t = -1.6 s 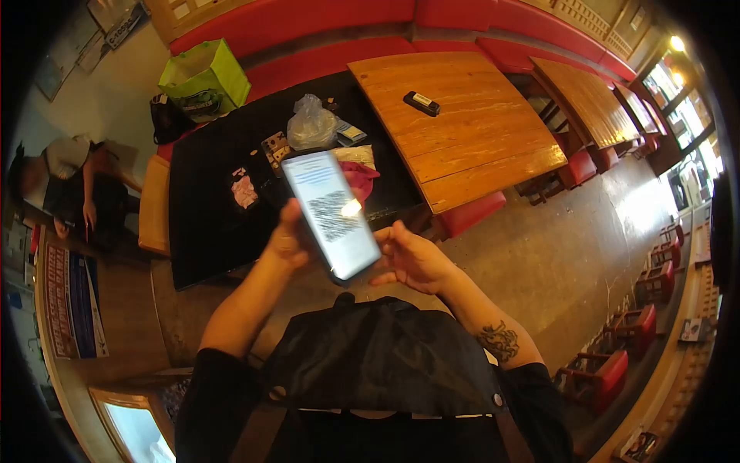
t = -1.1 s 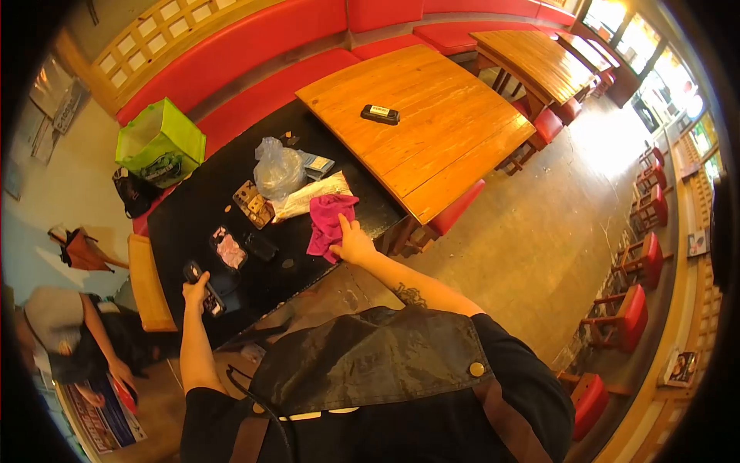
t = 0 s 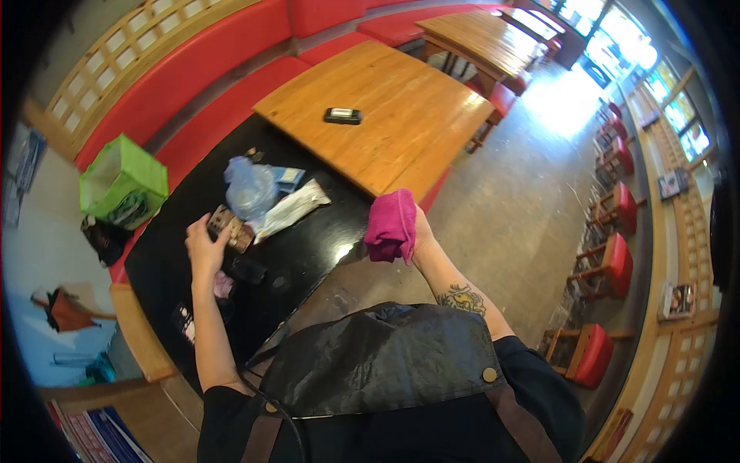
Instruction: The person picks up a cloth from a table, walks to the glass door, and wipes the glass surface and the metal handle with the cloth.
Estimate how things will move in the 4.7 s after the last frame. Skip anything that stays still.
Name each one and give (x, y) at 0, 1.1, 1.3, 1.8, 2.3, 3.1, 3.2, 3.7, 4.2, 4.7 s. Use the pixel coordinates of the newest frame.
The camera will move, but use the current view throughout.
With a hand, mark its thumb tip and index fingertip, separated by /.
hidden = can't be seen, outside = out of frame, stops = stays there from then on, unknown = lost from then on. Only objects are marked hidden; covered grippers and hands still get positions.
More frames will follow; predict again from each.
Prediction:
pink cloth: (391, 227) (586, 186) (591, 160) (600, 134) (607, 110) (592, 86) (591, 83) (586, 71) (586, 58) (589, 54)
left hand: (226, 227)/(206, 211) (580, 177)/(579, 172) (572, 100)/(586, 120) (590, 89)/(585, 84) (606, 82)/(606, 86) (592, 45)/(592, 47) (591, 41)/(589, 43) (586, 30)/(585, 32) (582, 62)/(582, 64) (588, 56)/(588, 58)
right hand: (402, 192)/(390, 196) (578, 187)/(572, 187) (583, 164)/(579, 166) (596, 137)/(592, 140) (604, 113)/(601, 115) (589, 88)/(587, 89) (588, 84)/(587, 86) (583, 74)/(582, 74) (584, 58)/(583, 58) (587, 58)/(587, 58)

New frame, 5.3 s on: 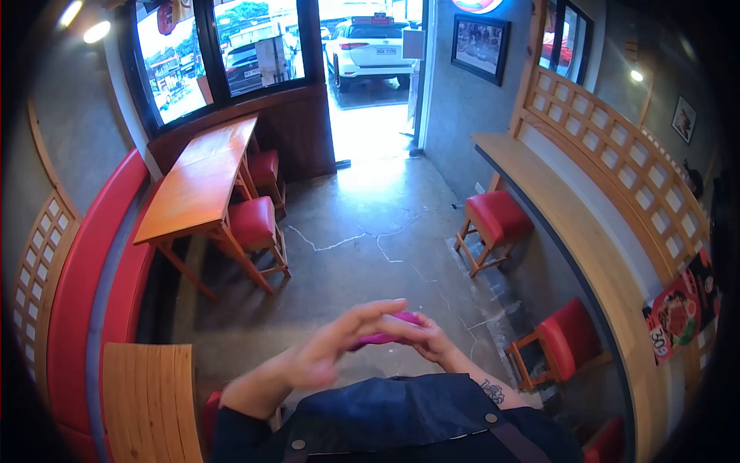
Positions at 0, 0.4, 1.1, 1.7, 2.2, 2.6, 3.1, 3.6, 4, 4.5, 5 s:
pink cloth: (393, 328) (386, 190) (355, 101) (349, 75) (338, 74) (328, 75) (309, 92) (304, 92) (324, 84) (341, 77) (358, 75)
glass door with metal handle: (375, 72) (375, 72) (375, 72) (375, 72) (375, 72) (375, 72) (349, 55) (355, 60) (371, 58) (413, 69) (418, 83)
left hand: (353, 365)/(404, 306) (350, 79)/(352, 44) (354, 97)/(353, 100) (342, 73)/(344, 75) (323, 66)/(332, 70) (325, 74)/(325, 76) (309, 89)/(306, 92) (305, 88)/(300, 92) (324, 82)/(324, 83) (342, 76)/(342, 74) (355, 73)/(359, 71)
right hand: (407, 325)/(402, 316) (398, 186)/(394, 179) (363, 96)/(359, 92) (359, 67)/(354, 68) (350, 69)/(345, 70) (335, 64)/(338, 63) (332, 62)/(334, 64) (339, 64)/(341, 65) (356, 68)/(358, 68) (388, 70)/(387, 72) (393, 74)/(394, 74)

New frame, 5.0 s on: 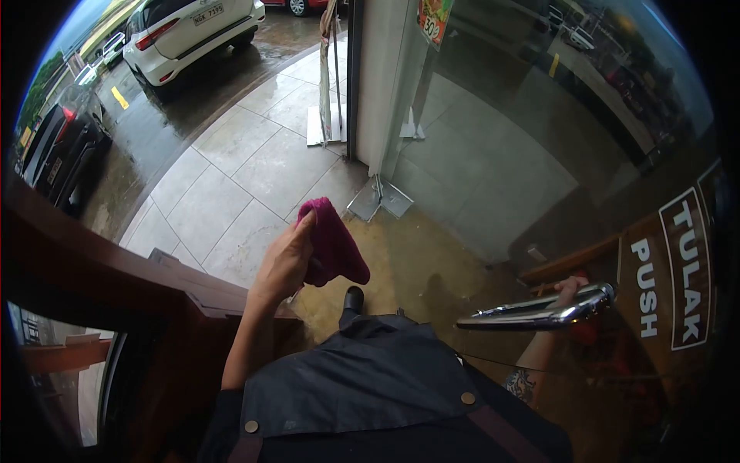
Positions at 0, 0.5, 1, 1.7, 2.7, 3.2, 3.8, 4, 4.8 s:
pink cloth: (331, 243) (325, 145) (375, 137) (355, 90) outside hidden hidden hidden hidden
glass door with metal handle: (532, 185) (533, 197) (521, 176) (535, 194) (565, 139) (599, 127) stops
left hand: (307, 238)/(316, 213) (314, 124)/(340, 124) (380, 121)/(394, 137) (370, 74)/(371, 91) outside unknown
right hand: (571, 276)/(572, 276) (561, 286)/(562, 283) (585, 313)/(582, 317) (541, 242)/(524, 259) (305, 142)/(280, 161) (252, 116)/(235, 134) (259, 117)/(242, 130) (259, 116)/(242, 129) (262, 126)/(243, 135)

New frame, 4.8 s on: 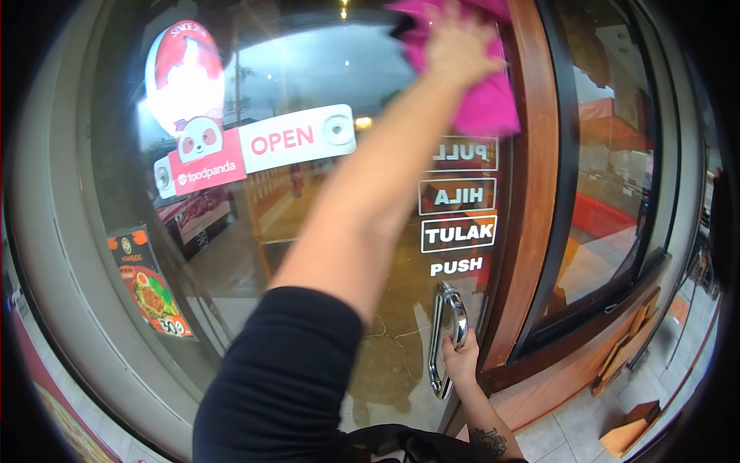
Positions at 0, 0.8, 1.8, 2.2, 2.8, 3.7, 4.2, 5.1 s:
pink cloth: (462, 60) (245, 20) (130, 147) (433, 188) (156, 250) (139, 306) (457, 254) (367, 99)
left hand: (497, 55)/(481, 14) (253, 23)/outside (154, 115)/(140, 100) (453, 201)/(449, 159) (167, 225)/(144, 213) (140, 281)/(120, 279) (472, 258)/(469, 224) (413, 82)/(396, 34)

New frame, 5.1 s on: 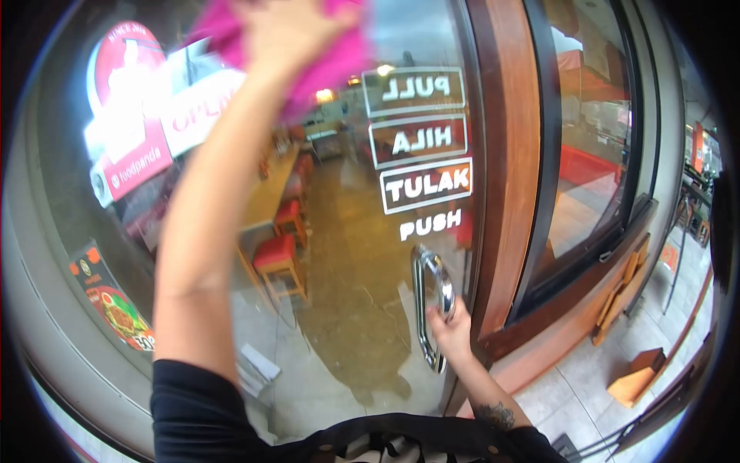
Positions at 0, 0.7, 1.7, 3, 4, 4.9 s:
pink cloth: (291, 41) (50, 160) hidden (316, 309) (234, 346) (140, 363)
left hand: (346, 10)/outside (51, 127)/(44, 122) unknown

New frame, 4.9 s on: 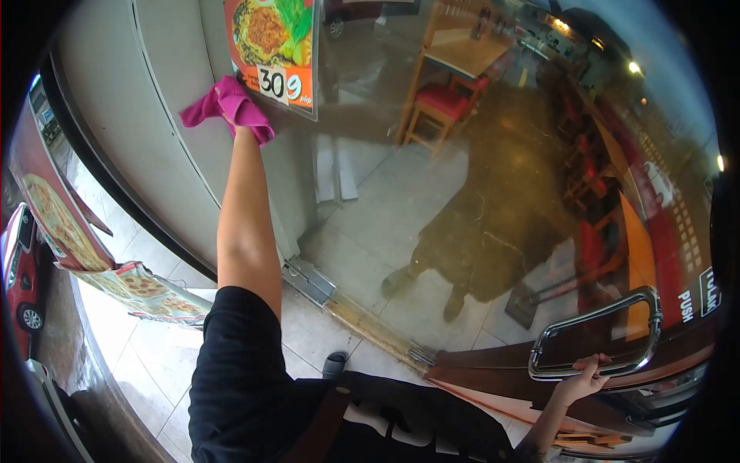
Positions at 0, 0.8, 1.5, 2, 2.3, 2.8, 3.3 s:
pink cloth: (230, 110) (245, 157) (409, 274) (271, 200) (409, 298) (452, 319) (470, 347)
left hand: (241, 90)/(223, 88) (290, 134)/(282, 124) (432, 283)/(418, 247) (299, 194)/(294, 180) (435, 301)/(421, 282) (456, 329)/(459, 315) (477, 360)/(487, 354)
right hand: (596, 352)/(601, 351) (595, 353)/(601, 352) (592, 356)/(595, 355) (552, 366)/(553, 363) (544, 378)/(544, 377) stops

